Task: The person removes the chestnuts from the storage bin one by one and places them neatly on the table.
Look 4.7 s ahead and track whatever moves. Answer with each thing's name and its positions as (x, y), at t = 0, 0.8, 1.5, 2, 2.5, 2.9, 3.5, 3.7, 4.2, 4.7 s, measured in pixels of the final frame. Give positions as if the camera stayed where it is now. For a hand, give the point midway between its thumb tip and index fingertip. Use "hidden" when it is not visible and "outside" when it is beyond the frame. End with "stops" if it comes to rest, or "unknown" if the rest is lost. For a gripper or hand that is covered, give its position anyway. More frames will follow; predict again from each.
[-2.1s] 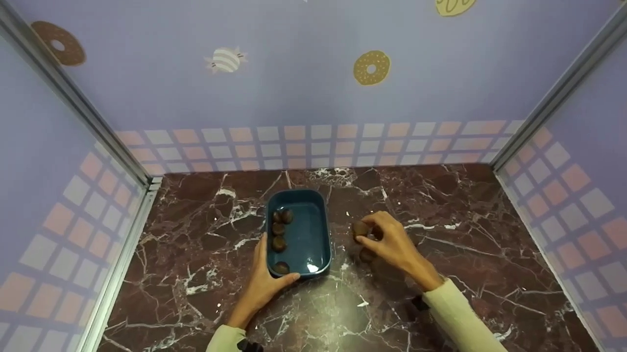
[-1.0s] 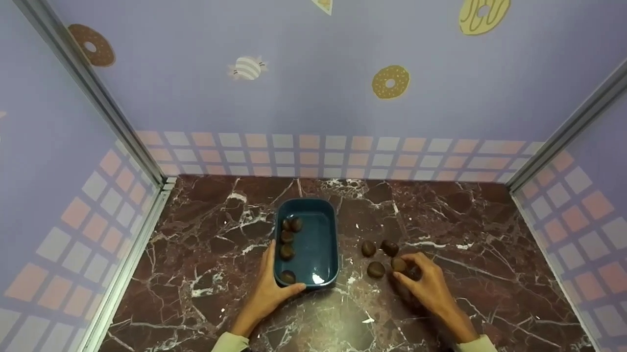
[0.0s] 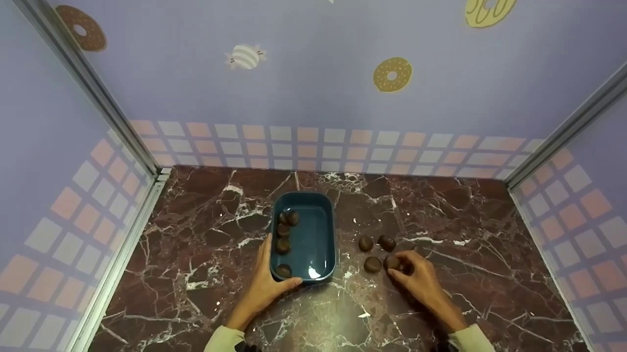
brown chestnut: (284, 271) (284, 271) (284, 271) (284, 271) (284, 271) (284, 271) (283, 270) (284, 270) (285, 268) (306, 251)
right hand: (387, 260) (373, 252) (324, 247) (302, 248) (286, 255) (284, 265) (282, 269) (281, 269) (282, 266) (303, 248)

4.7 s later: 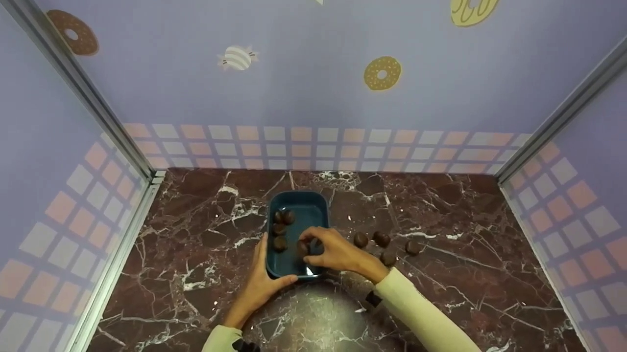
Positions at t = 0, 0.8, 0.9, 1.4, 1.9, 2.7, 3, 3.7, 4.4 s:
brown chestnut: (302, 248) (363, 251) (370, 252) (401, 261) (411, 263) stops
right hand: (298, 246) (360, 251) (367, 252) (397, 260) (407, 258) (409, 258) (412, 253) (388, 245) (357, 237)

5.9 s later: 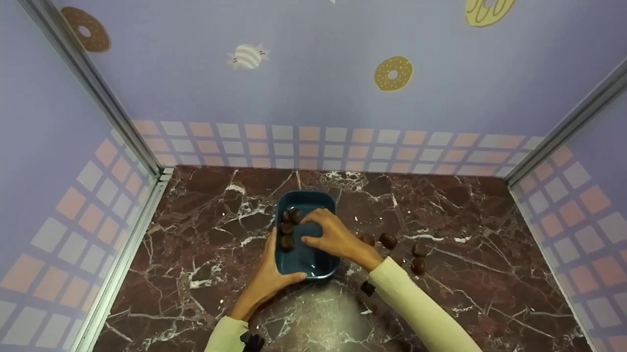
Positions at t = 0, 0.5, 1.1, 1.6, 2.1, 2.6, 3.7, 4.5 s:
brown chestnut: (287, 242) (287, 242) (287, 244) (287, 246) (299, 243) (312, 247) (351, 259) (374, 282)
right hand: (299, 228) (289, 236) (283, 240) (283, 244) (290, 241) (308, 243) (346, 257) (368, 278)

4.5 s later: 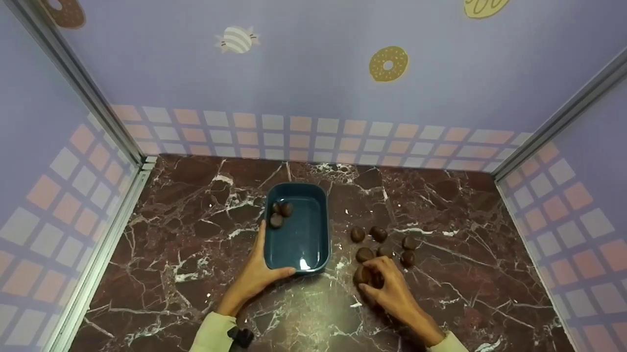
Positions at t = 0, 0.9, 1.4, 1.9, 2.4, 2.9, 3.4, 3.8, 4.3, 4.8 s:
right hand: (358, 271) (364, 273) (360, 266) (340, 240) (317, 224) (306, 211) (297, 201) (291, 199) (283, 206) (283, 208)

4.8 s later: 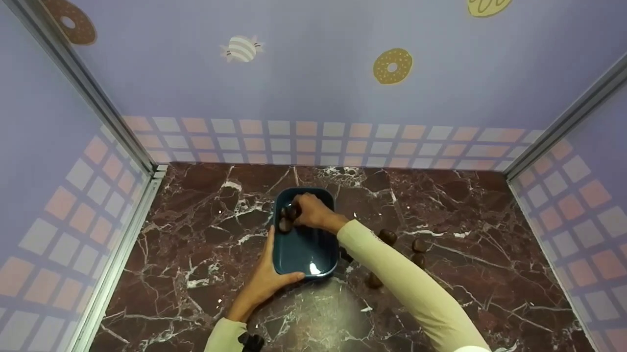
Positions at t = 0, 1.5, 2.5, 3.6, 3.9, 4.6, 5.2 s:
brown chestnut: (292, 211) (345, 210) (374, 237) (395, 272) (400, 275) (402, 276) (393, 274)
right hand: (291, 213) (339, 210) (369, 234) (388, 268) (392, 271) (397, 272) (396, 273)

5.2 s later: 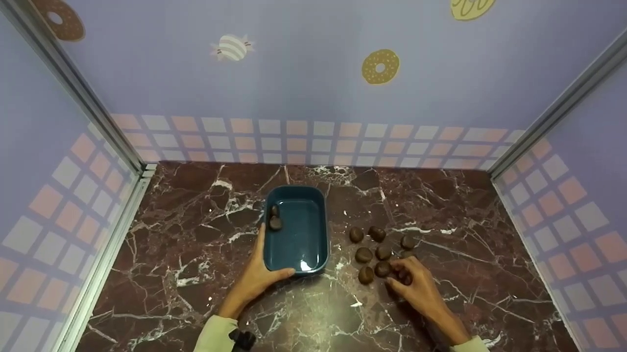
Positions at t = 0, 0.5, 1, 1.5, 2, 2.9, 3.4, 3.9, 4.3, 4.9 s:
brown chestnut: (275, 223) (275, 223) (275, 223) (275, 223) (275, 223) (275, 223) (276, 222) (277, 223) (292, 220) (322, 219)
right hand: (385, 269) (377, 257) (352, 241) (321, 229) (295, 222) (276, 221) (272, 221) (274, 225) (285, 220) (314, 217)

